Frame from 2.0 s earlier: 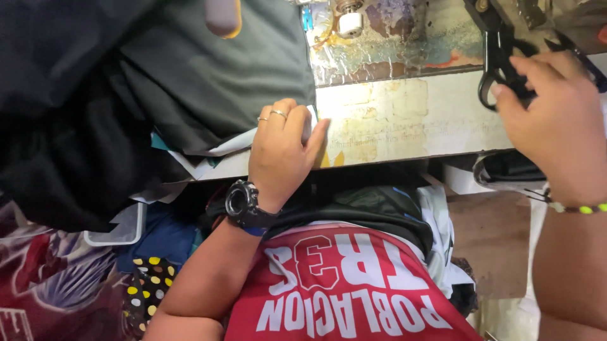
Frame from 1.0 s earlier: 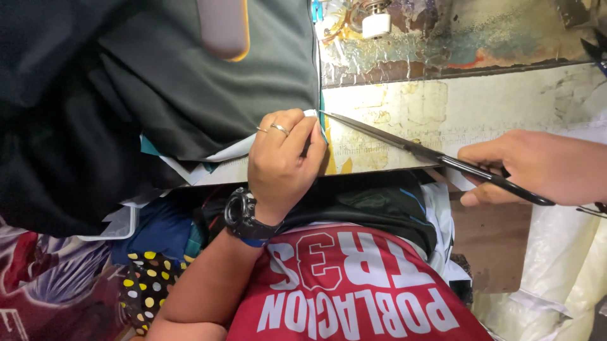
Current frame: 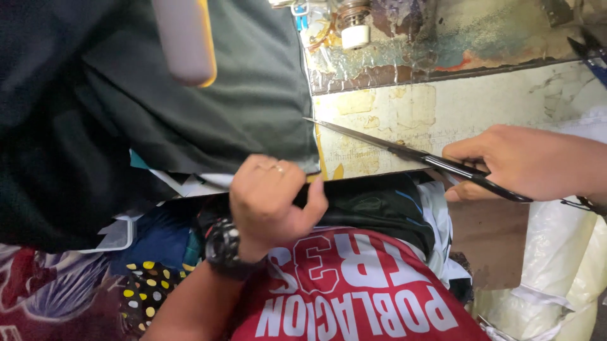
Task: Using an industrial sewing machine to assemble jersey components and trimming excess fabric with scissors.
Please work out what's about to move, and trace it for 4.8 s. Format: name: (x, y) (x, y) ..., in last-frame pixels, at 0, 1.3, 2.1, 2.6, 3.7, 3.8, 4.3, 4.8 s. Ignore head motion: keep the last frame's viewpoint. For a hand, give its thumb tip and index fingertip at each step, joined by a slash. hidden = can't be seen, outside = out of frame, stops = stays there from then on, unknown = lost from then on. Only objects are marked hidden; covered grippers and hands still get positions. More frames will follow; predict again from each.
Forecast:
large black tailor's scissors: (422, 158) (418, 150) (410, 185) (396, 208) (372, 209) (369, 204) (370, 208) (372, 209)
black, green and white jersey fabric: (161, 104) (142, 112) (106, 100) (123, 131) (130, 125) (128, 123) stops
left hand: (317, 168)/(292, 186) (320, 142)/(315, 79) (313, 147)/(312, 138) (312, 153)/(302, 153) (300, 139)/(301, 148) (299, 143)/(300, 147) (305, 142)/(307, 138) (304, 140)/(311, 131)
right hand: (446, 196)/(485, 180) (438, 192)/(493, 160) (400, 228)/(404, 240) (388, 256)/(400, 289) (389, 267)/(392, 277) (386, 262)/(389, 274) (389, 271)/(393, 280) (390, 272)/(396, 287)

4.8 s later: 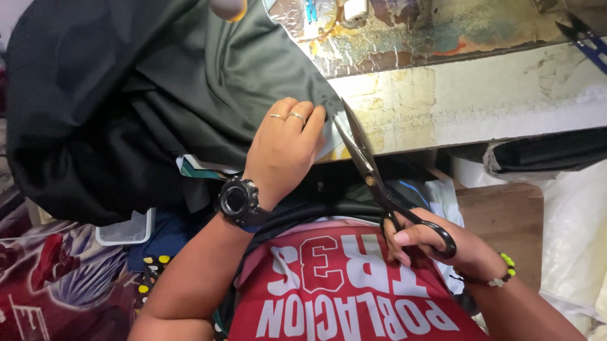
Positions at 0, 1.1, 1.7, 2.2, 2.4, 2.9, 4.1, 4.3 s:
large black tailor's scissors: (376, 186) (359, 170) (355, 167) (355, 165) (360, 167) (362, 167) (360, 173) (359, 166)
black, green and white jersey fabric: (161, 99) (161, 97) (158, 97) (158, 98) (159, 100) (158, 100) (152, 103) (145, 107)
left hand: (313, 122)/(318, 113) (316, 120)/(315, 116) (315, 120)/(314, 117) (313, 120)/(314, 117) (312, 120)/(312, 118) (311, 119)/(312, 119) (307, 124)/(311, 123) (305, 126)/(309, 126)
right hand: (394, 242)/(401, 260) (373, 219)/(378, 240) (367, 217)/(374, 235) (366, 214)/(373, 231) (370, 218)/(378, 234) (374, 220)/(388, 232) (377, 232)/(387, 246) (375, 224)/(384, 240)

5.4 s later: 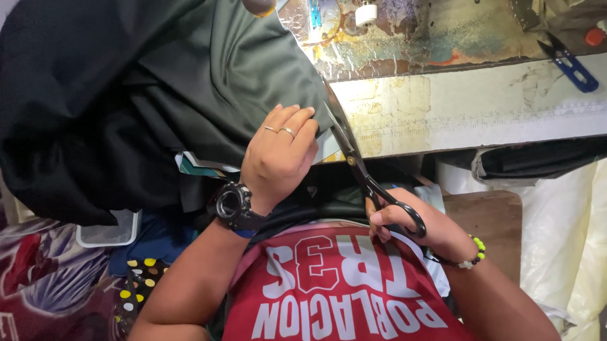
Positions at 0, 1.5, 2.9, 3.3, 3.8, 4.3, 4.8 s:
large black tailor's scissors: (357, 166) (411, 164) hidden hidden hidden (515, 29) (515, 29)
black, green and white jersey fabric: (154, 99) (159, 94) (240, 35) (287, 129) (314, 183) (326, 208) (304, 179)
right hand: (370, 222)/(377, 237) (418, 207)/(437, 226) unknown

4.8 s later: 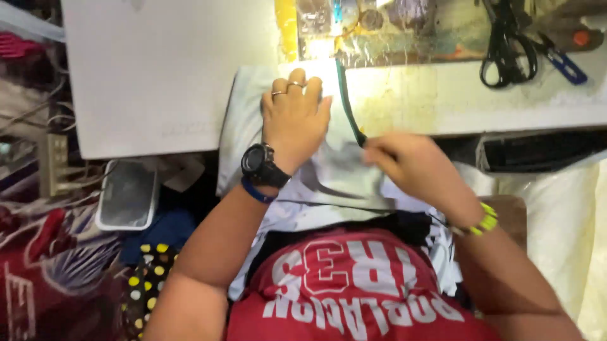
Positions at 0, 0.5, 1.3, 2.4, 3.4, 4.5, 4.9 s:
black, green and white jersey fabric: (322, 166) (331, 142) (325, 137) (324, 133) (317, 139) (307, 138) (308, 142)
left hand: (331, 103)/(316, 95) (327, 71)/(320, 70) (336, 65)/(323, 74) (327, 84)/(331, 79) (258, 112)/(257, 107) (239, 77)/(239, 75) (237, 82)/(238, 75)
right hand: (364, 158)/(366, 152) (343, 80)/(353, 73) (357, 76)/(356, 70) (340, 94)/(349, 65) (346, 78)/(349, 81) (360, 60)/(363, 57) (364, 61)/(367, 57)

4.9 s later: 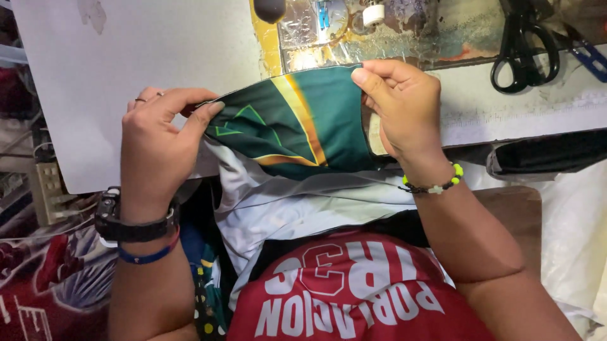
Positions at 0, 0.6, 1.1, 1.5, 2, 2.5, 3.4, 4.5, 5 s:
black, green and white jersey fabric: (299, 166) (277, 170) (302, 168) (303, 194) (314, 192) (321, 191) (326, 145) (335, 141) (310, 201)
left hand: (216, 108)/(216, 101) (261, 99)/(256, 103) (301, 128)/(288, 128) (302, 122)/(297, 104) (306, 124)/(296, 98) (309, 131)/(298, 103) (299, 142)/(301, 136) (298, 59)/(284, 57) (206, 164)/(201, 172)
right hand: (357, 72)/(360, 65) (282, 202)/(268, 198) (273, 206)/(256, 200) (317, 127)/(315, 123) (318, 127)/(325, 102) (323, 120)/(321, 106) (420, 45)/(424, 45) (424, 43)/(429, 46) (522, 86)/(529, 89)

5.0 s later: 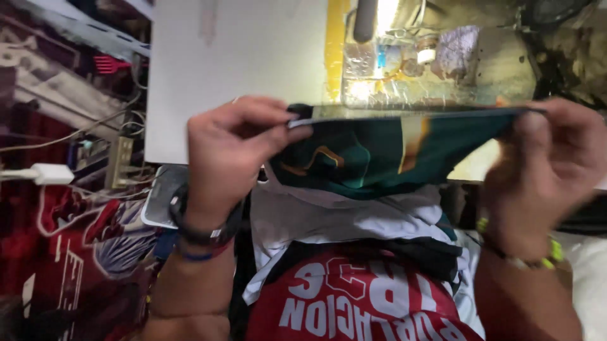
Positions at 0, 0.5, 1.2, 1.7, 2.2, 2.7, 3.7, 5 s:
black, green and white jersey fabric: (356, 180) (342, 180) (353, 156) (357, 155) (324, 158) (323, 159) (350, 147) (347, 152)
left hand: (290, 130)/(287, 134) (277, 113)/(271, 105) (384, 106)/(378, 64) (383, 96)/(377, 54) (229, 140)/(234, 155) (305, 93)/(308, 84) (368, 62)/(370, 68) (387, 86)/(377, 58)
right hand: (540, 119)/(546, 123) (400, 86)/(404, 91) (387, 97)/(386, 80) (390, 96)/(387, 74) (382, 168)/(386, 159) (334, 137)/(330, 127) (393, 131)/(388, 126) (394, 133)/(388, 125)

